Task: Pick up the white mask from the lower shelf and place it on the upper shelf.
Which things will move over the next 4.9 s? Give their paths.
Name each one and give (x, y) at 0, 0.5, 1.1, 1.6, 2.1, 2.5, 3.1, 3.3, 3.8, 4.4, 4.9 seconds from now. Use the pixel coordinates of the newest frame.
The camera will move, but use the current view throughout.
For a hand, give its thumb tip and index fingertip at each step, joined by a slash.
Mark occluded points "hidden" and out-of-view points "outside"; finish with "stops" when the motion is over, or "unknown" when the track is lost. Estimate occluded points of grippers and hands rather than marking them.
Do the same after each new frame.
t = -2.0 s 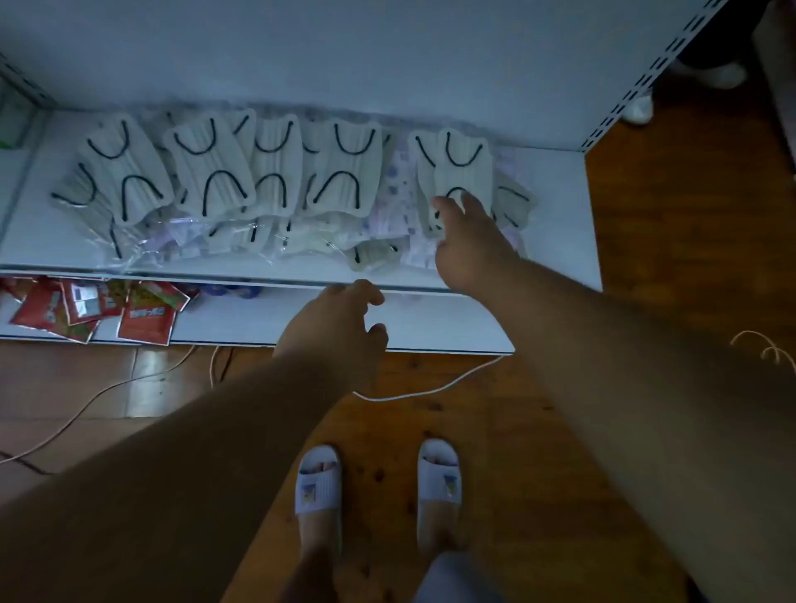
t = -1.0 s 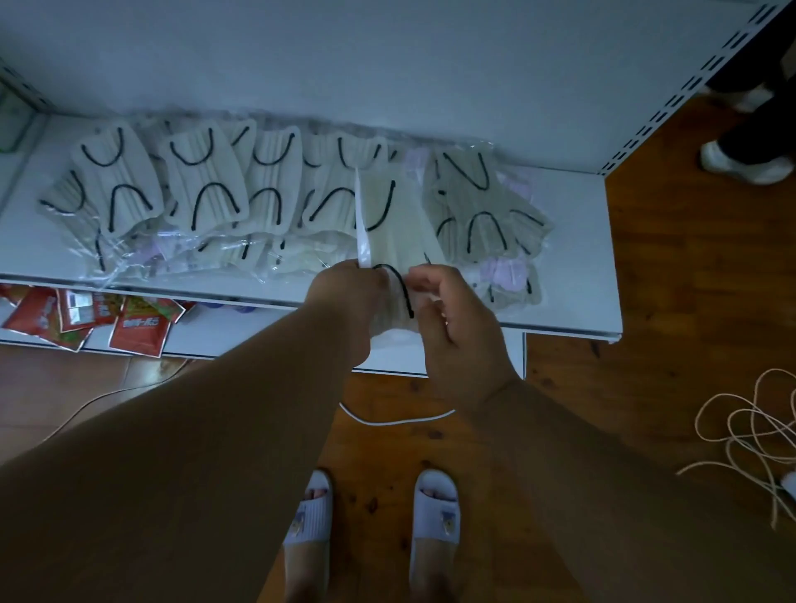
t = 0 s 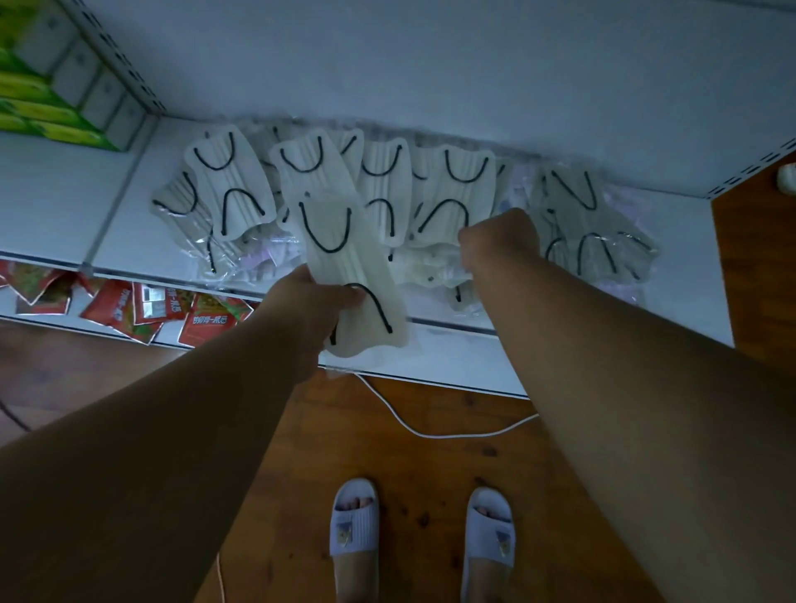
stack of white masks with black loops: (351, 274) (378, 263) (351, 273) (348, 269) (343, 251) (316, 268) (379, 298) (399, 335) hidden hidden hidden
left hand: (363, 296)/(351, 272) (381, 261)/(368, 254) (338, 271)/(328, 277) (338, 270)/(328, 274) (328, 253)/(313, 256) (300, 271)/(291, 267) (369, 326)/(315, 283) (392, 390)/(385, 354) unknown
right hand: (471, 229)/(483, 230) (468, 275)/(469, 258) (438, 247)/(479, 245) (452, 287)/(480, 264) (373, 268)/(394, 238) (394, 228)/(387, 225) (408, 344)/(418, 339) (437, 385)/(454, 375) unknown

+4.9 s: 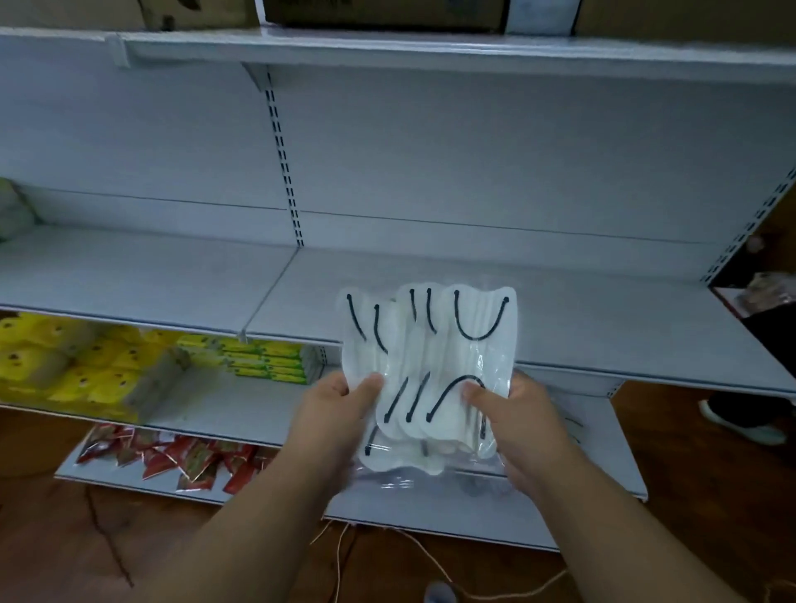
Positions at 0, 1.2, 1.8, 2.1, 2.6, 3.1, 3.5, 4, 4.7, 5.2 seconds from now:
stack of white masks with black loops: (429, 370) (406, 284) (408, 293) stops
stack of white masks with black loops: (366, 399) (366, 399) (366, 399) (366, 399) (366, 399) (364, 402) (357, 427) (368, 423) stops
left hand: (375, 377)/(381, 383) (384, 288)/(383, 267) (394, 400)/(389, 387) (364, 467)/(366, 450) (351, 470)/(355, 452) (356, 452)/(356, 444) (360, 441)/(358, 440) (373, 432)/(371, 437) (370, 435)/(366, 438) (368, 438)/(364, 437)
right hand: (461, 382)/(462, 380) (439, 291)/(442, 274) (417, 362)/(418, 351) (397, 422)/(397, 413) (376, 441)/(374, 430) (373, 428)/(373, 411) (383, 438)/(378, 433) (401, 430)/(401, 416) (408, 427)/(412, 413) (401, 434)/(402, 417)

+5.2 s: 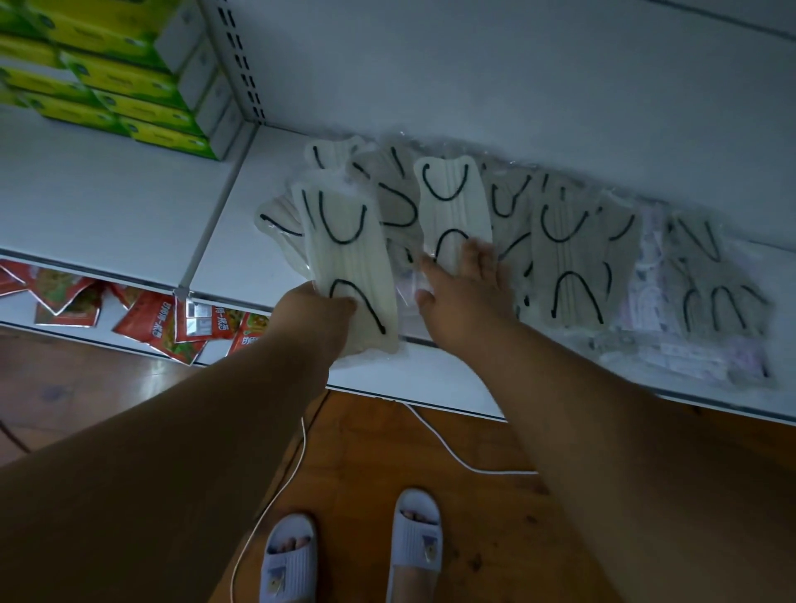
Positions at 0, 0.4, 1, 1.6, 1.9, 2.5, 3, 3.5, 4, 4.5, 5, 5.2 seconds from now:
stack of white masks with black loops: (348, 265) (346, 269) (386, 559) hidden hidden hidden hidden hidden hidden hidden hidden hidden
stack of gray masks with black loops: (286, 233) (286, 233) (286, 233) (286, 233) (286, 233) (286, 233) (286, 233) (286, 233) (286, 233) (290, 247) (303, 231) (246, 261)
left hand: (350, 292)/(342, 287) (373, 293)/(322, 267) (327, 552)/(338, 536) unknown
right hand: (424, 287)/(427, 252) (383, 324)/(380, 334) (423, 546)/(419, 546) unknown

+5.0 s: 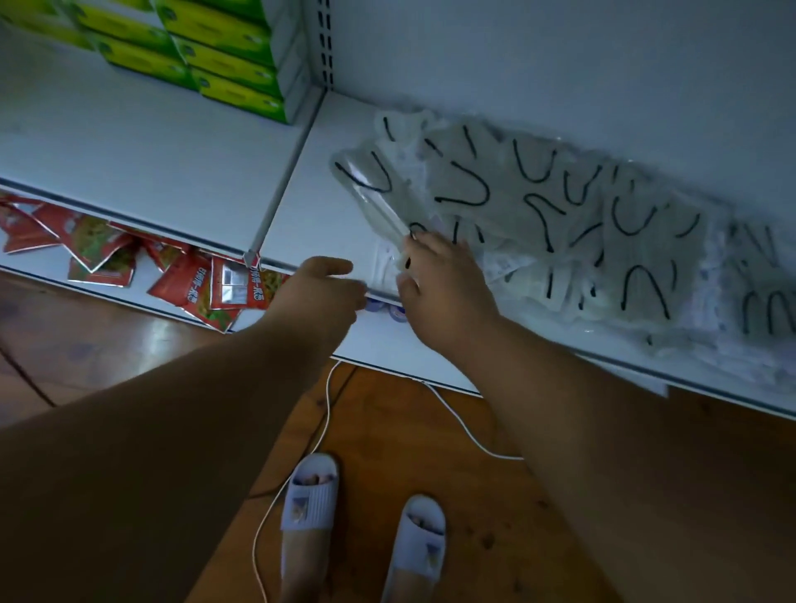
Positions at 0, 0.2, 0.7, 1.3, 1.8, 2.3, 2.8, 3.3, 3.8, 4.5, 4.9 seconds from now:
stack of gray masks with black loops: (383, 205) (336, 231) (394, 242) (391, 254) (398, 254) (390, 257) (393, 240) (395, 252) (412, 241) (442, 249) (475, 265)
left hand: (363, 285)/(358, 270) (378, 234)/(382, 256) (392, 258)/(388, 256) (378, 278)/(376, 271) (402, 252)/(400, 258) (386, 274)/(385, 273) (396, 265)/(388, 263) (396, 272)/(389, 269) (428, 217)/(426, 258) (455, 239)/(449, 265) (474, 287)/(468, 287)
right hand: (406, 271)/(405, 246) (393, 281)/(374, 269) (484, 225)/(476, 213) (466, 266)/(452, 229) (473, 236)/(466, 224) (473, 260)/(465, 228) (464, 269)/(447, 226) (473, 285)/(468, 230) (463, 289)/(439, 270) (490, 288)/(472, 274) (519, 286)/(523, 261)

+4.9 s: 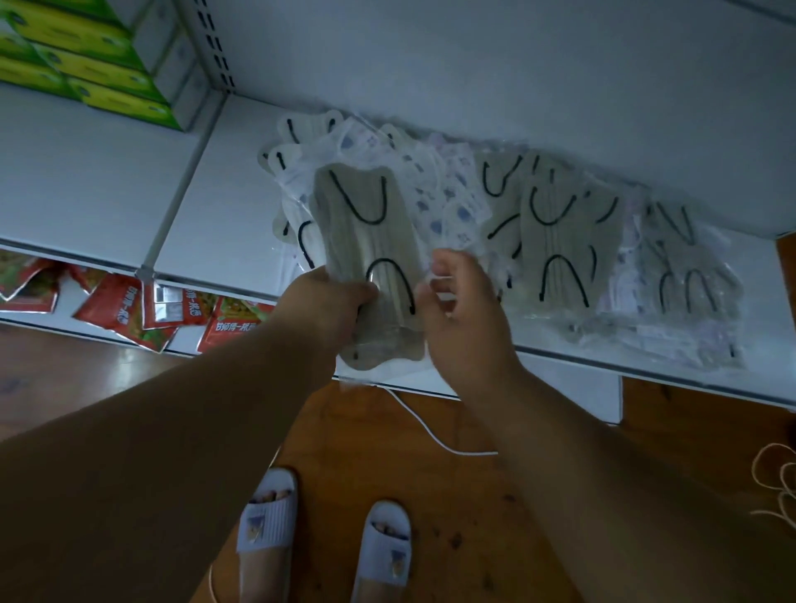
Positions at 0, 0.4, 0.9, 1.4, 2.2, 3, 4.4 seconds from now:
stack of gray masks with black loops: (373, 264) (384, 325) (351, 593) hidden hidden hidden hidden
left hand: (375, 286)/(368, 287) (355, 326)/(361, 343) outside unknown
right hand: (418, 281)/(425, 255) (422, 334)/(412, 325) outside unknown

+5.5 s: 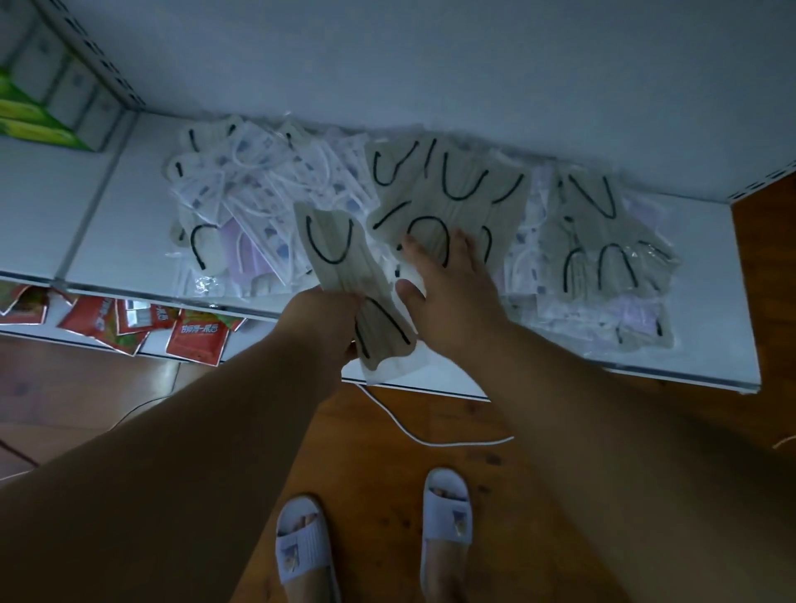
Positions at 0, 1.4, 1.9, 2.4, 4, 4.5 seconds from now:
stack of gray masks with black loops: (354, 286) (353, 272) (353, 271) (354, 280) (500, 292) (525, 279)
left hand: (356, 300)/(367, 290) (364, 267)/(336, 279) (373, 266)/(346, 282) (331, 238)/(346, 256) (511, 294)/(480, 302) (515, 277)/(517, 300)
right hand: (403, 279)/(406, 235) (466, 267)/(467, 269) (433, 275)/(428, 272) (391, 295)/(395, 283) (552, 303)/(550, 273) (570, 309)/(544, 296)

